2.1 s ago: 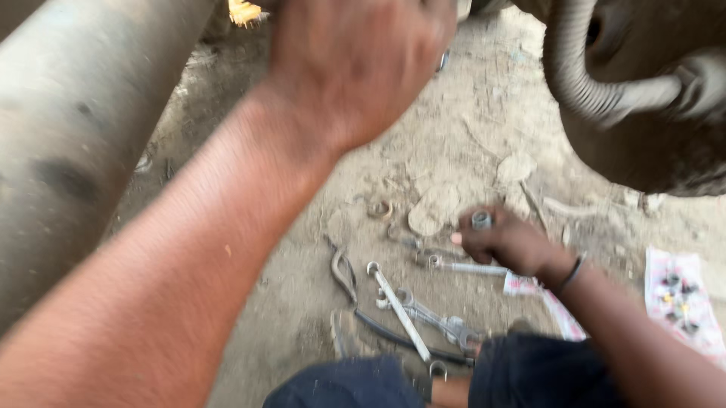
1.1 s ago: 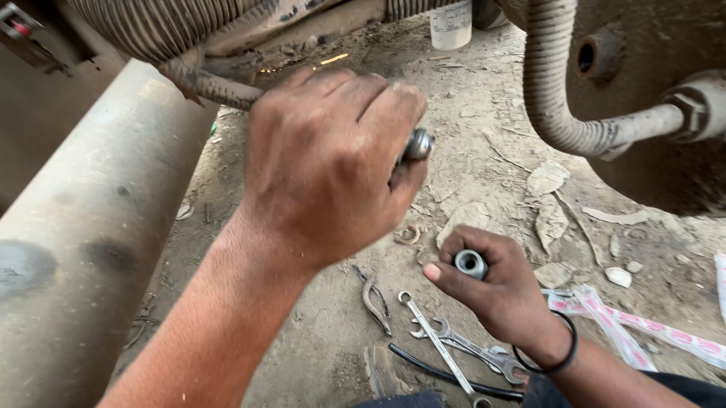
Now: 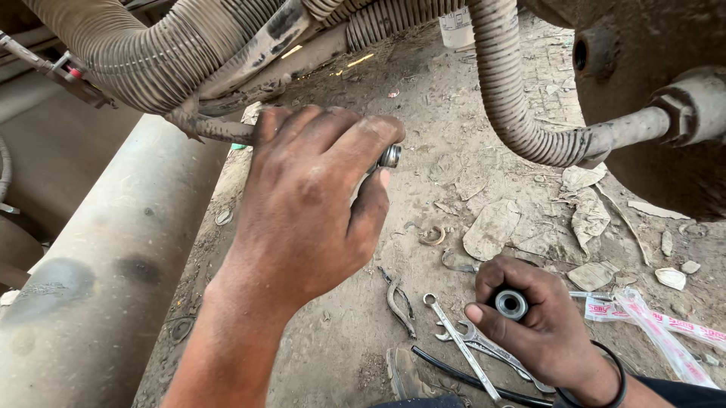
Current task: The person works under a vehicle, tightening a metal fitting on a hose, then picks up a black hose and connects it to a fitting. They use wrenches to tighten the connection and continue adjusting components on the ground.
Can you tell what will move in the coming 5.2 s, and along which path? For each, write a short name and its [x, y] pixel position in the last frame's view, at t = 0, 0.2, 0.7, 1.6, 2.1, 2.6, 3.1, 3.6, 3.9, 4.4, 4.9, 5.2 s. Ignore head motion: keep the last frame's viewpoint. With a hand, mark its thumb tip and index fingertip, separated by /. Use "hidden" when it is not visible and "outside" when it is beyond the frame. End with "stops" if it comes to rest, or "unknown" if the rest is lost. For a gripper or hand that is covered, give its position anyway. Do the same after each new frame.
short steel threaded adapter: [510, 304] [505, 304] [491, 305] [507, 333] [508, 325] [493, 329] [489, 327] [483, 326] [467, 316] [498, 343] [516, 360] [516, 360]
metal pipe with hex nut fitting: [383, 156] [387, 148] [382, 156] [380, 162] [380, 163] [382, 163] [375, 161] [362, 141] [377, 153] [374, 156] [369, 171] [342, 194]
left hand: [374, 174]/[389, 128] [382, 160]/[392, 118] [377, 175]/[390, 134] [372, 182]/[391, 141] [373, 181]/[389, 140] [379, 180]/[393, 141] [367, 187]/[383, 129] [356, 169]/[351, 120] [376, 179]/[381, 128] [336, 184]/[367, 107] [313, 133]/[312, 125] [329, 123]/[279, 142]
right hand: [469, 312]/[486, 308] [464, 313]/[483, 309] [449, 314]/[472, 314] [462, 344]/[493, 342] [481, 349]/[487, 337] [463, 352]/[477, 343] [457, 349]/[475, 341] [448, 345]/[467, 342] [429, 331]/[455, 329] [498, 343]/[497, 337] [342, 130]/[350, 183] [321, 184]/[325, 234]

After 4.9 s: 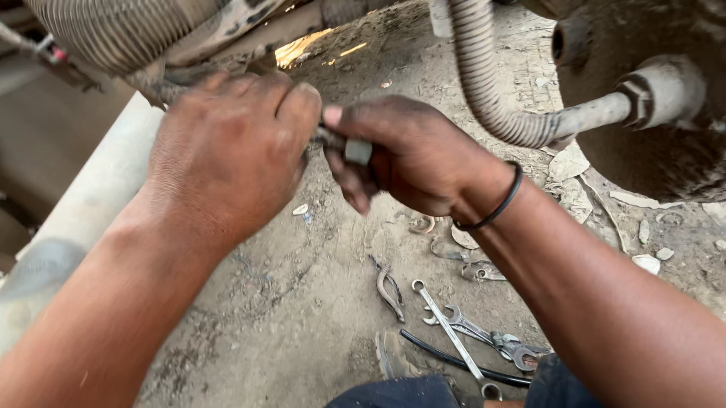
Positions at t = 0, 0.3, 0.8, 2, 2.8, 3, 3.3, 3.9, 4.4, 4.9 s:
metal pipe with hex nut fitting: [354, 150] [330, 170] [323, 161] [339, 94] [376, 107] [385, 102] [394, 96] [400, 97] [393, 101] [388, 106]
left hand: [298, 110]/[297, 103] [314, 100]/[262, 119] [277, 100]/[265, 105] [313, 79]/[315, 89] [323, 90]/[336, 84] [321, 91]/[341, 72] [329, 83]/[343, 67] [331, 85]/[345, 75] [321, 92]/[341, 74] [322, 101]/[341, 84]
right hand: [325, 105]/[334, 162] [304, 159]/[308, 211] [286, 158]/[317, 197] [340, 128]/[352, 134] [364, 144]/[389, 96] [393, 131]/[412, 105] [404, 123]/[418, 103] [424, 97]/[419, 110] [431, 118]/[421, 112] [420, 145]/[422, 113]

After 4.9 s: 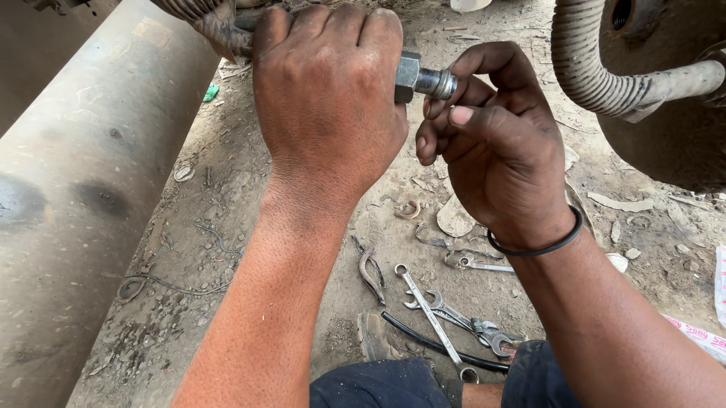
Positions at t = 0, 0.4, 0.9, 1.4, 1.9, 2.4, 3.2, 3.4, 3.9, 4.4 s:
metal pipe with hex nut fitting: [406, 77] [405, 72] [406, 68] [407, 64] outside stops
black hose with brass fitting: [434, 346] [434, 346] [434, 346] [434, 346] [434, 346] [434, 346] [434, 346] [434, 346] [434, 346] [455, 325]
left hand: [353, 56]/[379, 37] [407, 85]/[383, 33] [438, 88]/[398, 7] [406, 94]/[392, 21] [415, 188]/[369, 133] [424, 284]/[428, 285] [423, 292]/[438, 306] [426, 293]/[439, 310] [391, 286]/[406, 297] [367, 283]/[382, 289]
right hand: [462, 112]/[466, 79] [441, 188]/[443, 173] [469, 297]/[471, 293] [460, 328]/[461, 321] [440, 307]/[450, 301] [428, 288]/[436, 265] [466, 297]/[469, 294] [460, 305]/[463, 301] [465, 327]/[464, 328] [467, 361]/[466, 353]

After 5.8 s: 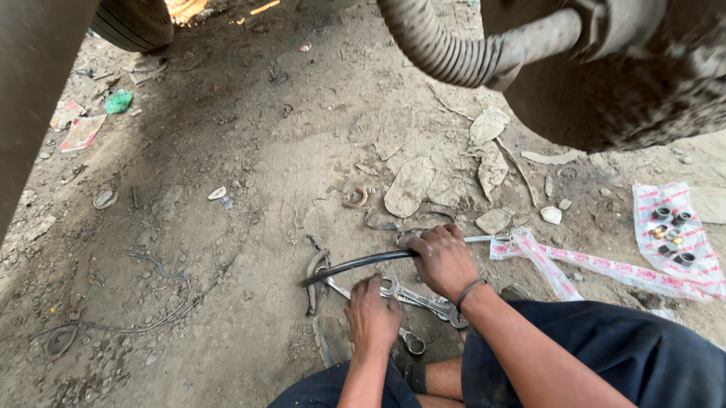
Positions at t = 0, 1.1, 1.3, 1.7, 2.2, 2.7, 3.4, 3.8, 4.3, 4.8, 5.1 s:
black hose with brass fitting: [380, 257] [272, 46] [287, 37] [309, 54] [301, 44] [281, 29] [255, 31] [253, 30] stops
long silver ring spanner: [365, 309] [335, 351] stops
left hand: [391, 295]/[373, 272] [239, 50]/[268, 33] [251, 44]/[279, 22] [278, 71]/[305, 57] [284, 52]/[317, 49] [273, 35]/[287, 17] [271, 13]/[299, 35] [269, 18]/[292, 30] [266, 13]/[282, 24] [277, 15]/[295, 17] [281, 23]/[298, 17]
right hand: [419, 254]/[413, 249] [460, 2]/[412, 9] outside outside outside outside outside stops

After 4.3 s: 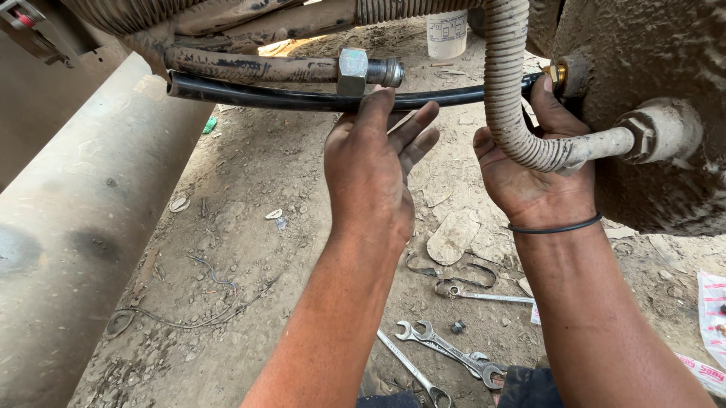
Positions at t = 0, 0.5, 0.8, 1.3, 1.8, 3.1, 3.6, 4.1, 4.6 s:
black hose with brass fitting: [365, 102] [365, 103] [362, 103] [359, 104] [372, 225] [444, 314] [395, 291] [373, 286] [365, 289]
left hand: [385, 95]/[389, 99] [390, 95]/[399, 95] [390, 99]/[400, 94] [395, 112]/[403, 95] [376, 224]/[377, 218] [439, 312]/[438, 308] [398, 296]/[393, 294] [373, 291]/[368, 292] [368, 292]/[364, 294]
right hand: [552, 75]/[524, 61] [550, 76]/[527, 62] [551, 76]/[527, 63] [550, 77]/[526, 67] [466, 183]/[460, 185] [474, 296]/[475, 299] [475, 292]/[475, 296] [513, 270]/[522, 275] [482, 347]/[484, 348]

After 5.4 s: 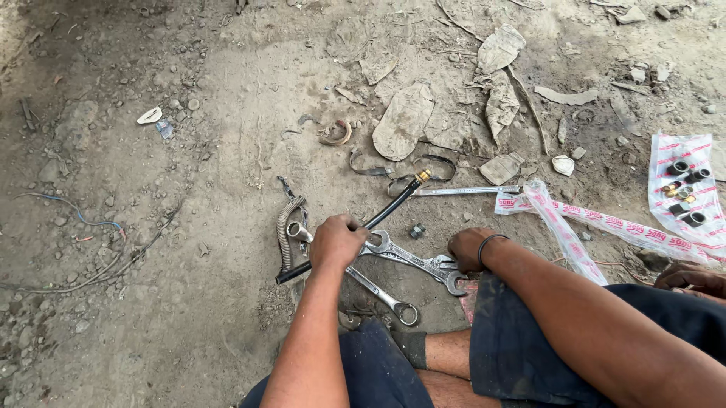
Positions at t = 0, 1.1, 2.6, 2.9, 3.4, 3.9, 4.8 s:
black hose with brass fitting: [363, 229] [380, 244] stops
thin metal cutting blade: hidden [419, 201] [384, 236] stops
left hand: [367, 234]/[361, 232] [376, 249]/[374, 247] [373, 241]/[372, 242] [371, 238]/[370, 241] [371, 232]/[368, 237] [373, 231]/[369, 238] [371, 242]/[376, 240]
right hand: [465, 269]/[460, 260] [436, 214]/[434, 217] [396, 251]/[401, 254] [401, 255]/[402, 253] [397, 253]/[400, 253] stops

